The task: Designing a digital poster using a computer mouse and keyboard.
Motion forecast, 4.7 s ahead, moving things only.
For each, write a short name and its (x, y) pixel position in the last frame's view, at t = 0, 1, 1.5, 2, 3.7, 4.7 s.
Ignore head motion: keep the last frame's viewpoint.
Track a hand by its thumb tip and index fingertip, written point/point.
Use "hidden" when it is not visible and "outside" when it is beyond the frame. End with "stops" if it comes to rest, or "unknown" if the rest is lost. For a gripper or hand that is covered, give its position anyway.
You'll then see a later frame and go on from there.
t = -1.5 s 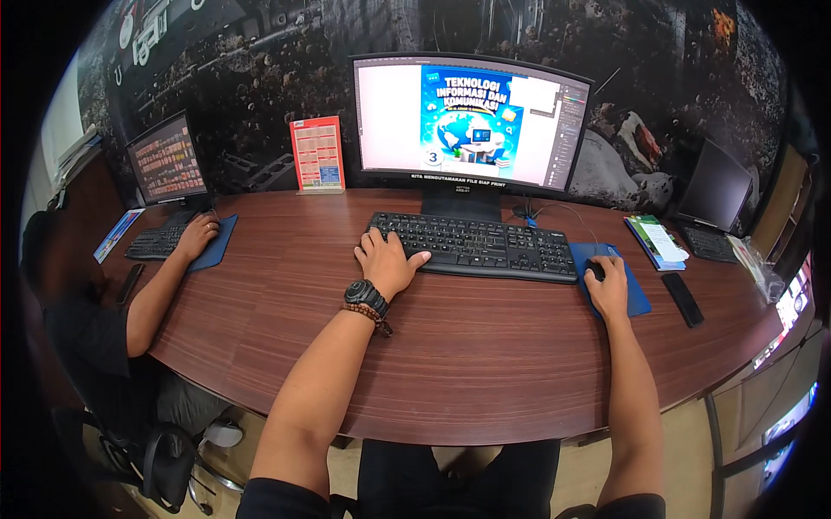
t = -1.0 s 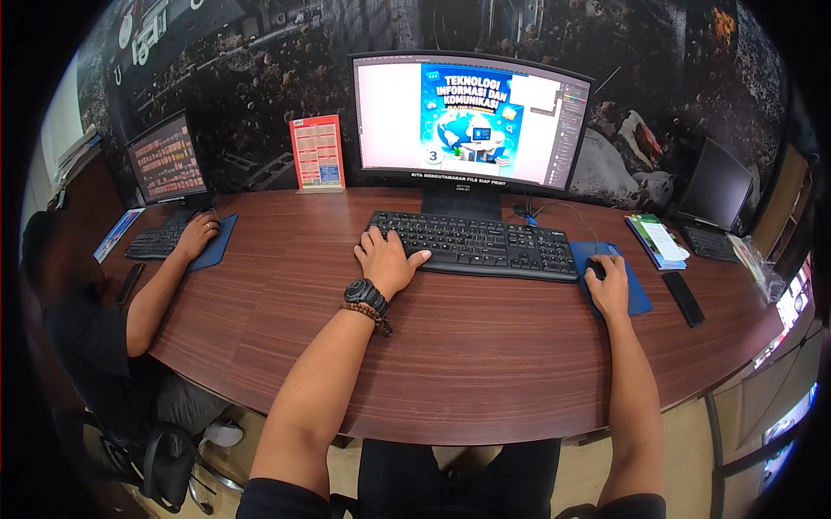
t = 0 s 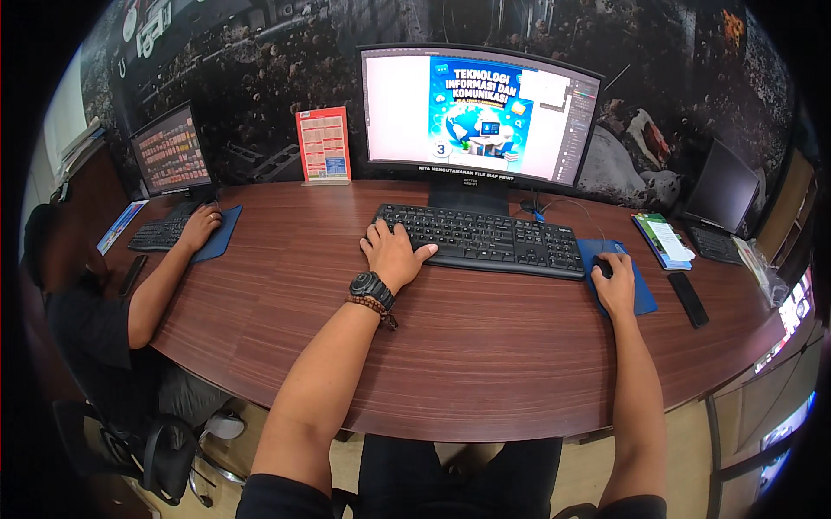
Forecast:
left hand: (433, 247)/(396, 233) (432, 249)/(405, 232) (434, 248)/(413, 231) (436, 249)/(406, 228) (435, 249)/(405, 230) unknown

